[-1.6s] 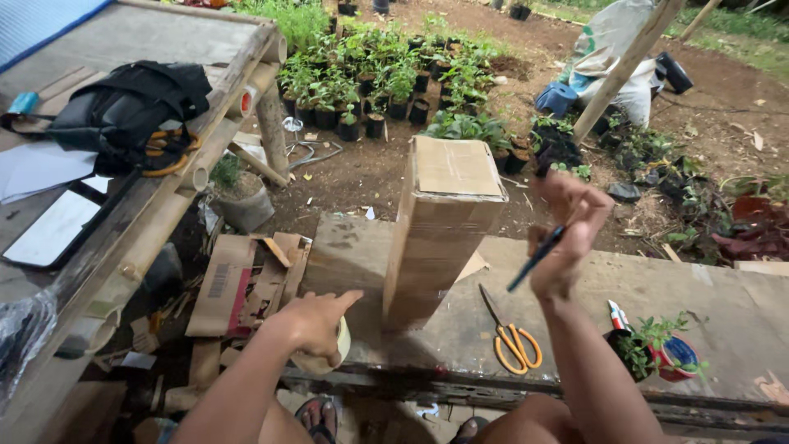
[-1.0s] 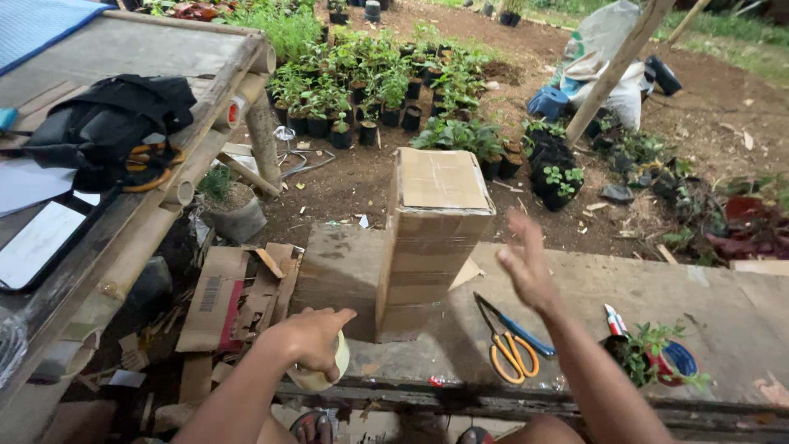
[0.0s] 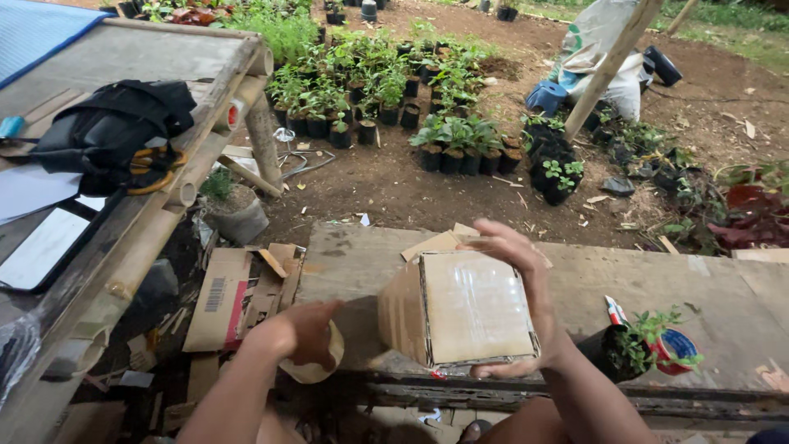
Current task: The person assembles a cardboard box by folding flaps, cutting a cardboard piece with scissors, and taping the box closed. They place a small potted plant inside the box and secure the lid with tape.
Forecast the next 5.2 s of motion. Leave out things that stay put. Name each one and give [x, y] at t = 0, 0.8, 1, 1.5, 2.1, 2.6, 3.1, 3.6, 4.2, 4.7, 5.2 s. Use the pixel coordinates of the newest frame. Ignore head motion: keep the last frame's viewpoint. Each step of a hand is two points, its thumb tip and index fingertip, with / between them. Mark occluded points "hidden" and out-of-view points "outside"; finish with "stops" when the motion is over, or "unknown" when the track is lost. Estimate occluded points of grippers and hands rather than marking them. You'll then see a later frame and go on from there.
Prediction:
long cardboard box: [456, 311] [423, 241] [407, 230] [342, 253] [376, 219] [421, 213] [417, 216] [433, 232] [372, 230] [385, 272] [402, 281]
roll of clear tape: [313, 352] [311, 351] [309, 354] [240, 328] [274, 321] [278, 329] [289, 310] [296, 275] [281, 272] [277, 264] [272, 269]
left hand: [329, 370]/[337, 304] [321, 367]/[334, 296] [323, 371]/[334, 302] [260, 332]/[242, 280] [287, 334]/[281, 255] [293, 339]/[290, 258] [304, 321]/[290, 242] [314, 296]/[289, 211] [299, 286]/[259, 210] [279, 288]/[259, 214] [294, 271]/[242, 219]
right hand: [474, 370]/[502, 244] [440, 263]/[472, 152] [405, 307]/[394, 257] [432, 309]/[428, 243] [443, 294]/[457, 227] [434, 315]/[424, 264] [435, 317]/[429, 250] [442, 309]/[434, 279] [443, 290]/[456, 227] [461, 272]/[460, 229] [450, 271]/[434, 254]

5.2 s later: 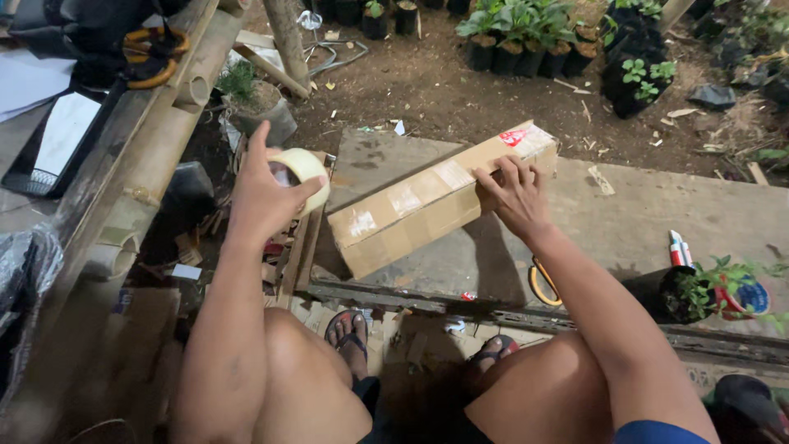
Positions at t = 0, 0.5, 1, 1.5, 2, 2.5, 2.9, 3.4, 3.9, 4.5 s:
long cardboard box: [438, 200] [446, 226] [409, 188] [426, 182] [428, 172] [428, 172] [430, 171] [431, 170] [437, 169] [442, 167]
roll of clear tape: [297, 181] [308, 184] [307, 169] [319, 182] [393, 199] [402, 256] [394, 262] [393, 263] [386, 263] [387, 270]
left hand: [321, 185]/[261, 122] [328, 189]/[276, 127] [326, 165]/[272, 120] [340, 178]/[292, 130] [369, 164]/[364, 157] [348, 188]/[333, 170] [349, 198]/[335, 185] [343, 200]/[327, 182] [322, 219]/[323, 190] [352, 258]/[377, 214]
right hand: [493, 192]/[477, 172] [479, 239]/[471, 189] [431, 173]/[403, 158] [452, 167]/[422, 151] [402, 232]/[397, 200] [407, 240]/[407, 257] [396, 246]/[391, 259] [393, 250]/[389, 262] [386, 253]/[385, 264] [385, 259]/[385, 270]

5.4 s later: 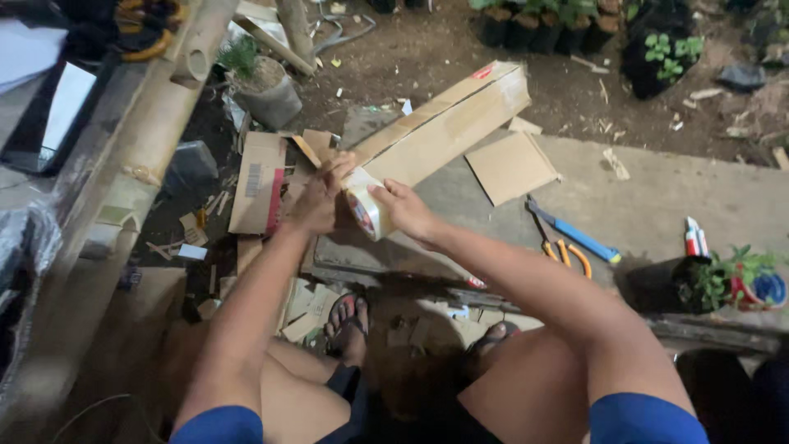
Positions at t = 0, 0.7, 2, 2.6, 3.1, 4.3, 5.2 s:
long cardboard box: [438, 127] [434, 142] [437, 146] [450, 141] [432, 143] [434, 147] [417, 154]
roll of clear tape: [369, 208] [395, 213] [421, 240] [400, 229] [375, 217] [415, 236] [406, 236]
left hand: [358, 205]/[355, 166] [407, 230]/[360, 193] [406, 236]/[397, 196] [374, 230]/[375, 205] [409, 248]/[359, 208] [389, 230]/[391, 211] [407, 254]/[360, 211]
right hand: [374, 186]/[366, 193] [393, 188]/[398, 210] [408, 229]/[420, 239] [399, 226]/[395, 227] [369, 204]/[373, 223] [417, 226]/[416, 244] [404, 224]/[406, 240]

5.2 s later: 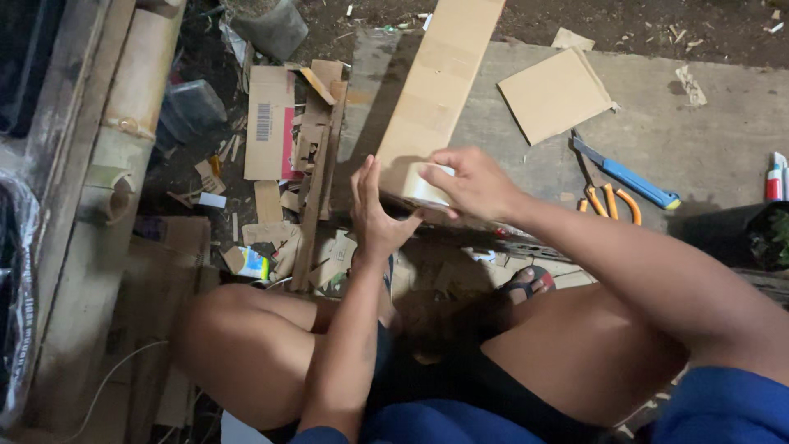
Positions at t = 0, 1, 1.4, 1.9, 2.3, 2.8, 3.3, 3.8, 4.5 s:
roll of clear tape: [428, 186] [455, 211] [461, 210] [468, 216] [473, 219] [469, 218] [468, 223] [471, 223] [480, 298]
blue utility knife: [634, 180] [634, 180] [634, 180] [634, 180] [612, 156] [555, 149] [557, 150] [577, 170] [577, 170]
left hand: [429, 204]/[375, 158] [411, 211]/[431, 173] [461, 240]/[421, 202] [486, 230]/[406, 183] [489, 232]/[409, 181] [494, 233]/[410, 180] [490, 234]/[408, 180] [488, 235]/[454, 199] [488, 308]/[486, 272]
right hand: [425, 173]/[427, 190] [443, 199]/[446, 208] [464, 195]/[457, 196] [479, 181]/[479, 182] [616, 154]/[624, 134] [501, 170]/[464, 166] [503, 161]/[489, 163] [467, 169]/[460, 138] [432, 210]/[398, 168]

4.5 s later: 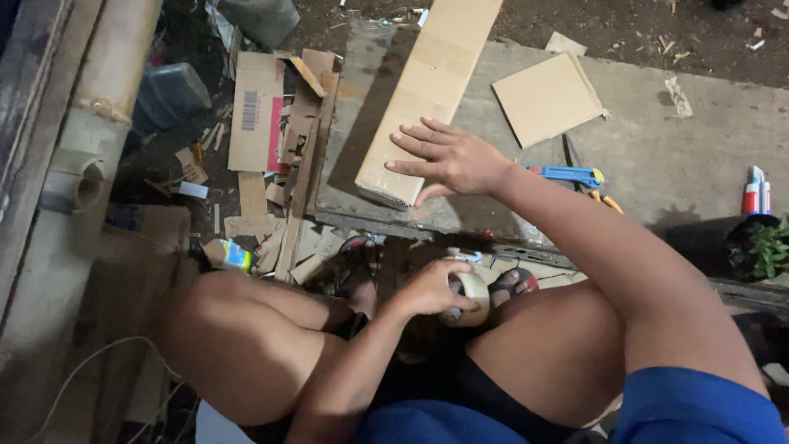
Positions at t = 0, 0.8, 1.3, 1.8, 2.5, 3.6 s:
long cardboard box: [429, 99] [439, 61] outside [617, 86] [369, 25] [385, 46]
roll of clear tape: [465, 300] [406, 325] [376, 191] [380, 155] hidden hidden
square cardboard piece: [547, 99] [547, 99] [547, 99] [545, 99] [542, 100] [475, 244]
left hand: [473, 309]/[472, 274] [414, 330]/[423, 311] [375, 214]/[376, 159] [428, 158]/[476, 108] [319, 37]/[370, 20] [327, 32]/[362, 11]
right hand: [421, 209]/[387, 165] [391, 205]/[338, 179] outside outside [524, 138]/[581, 77] [584, 231]/[599, 220]

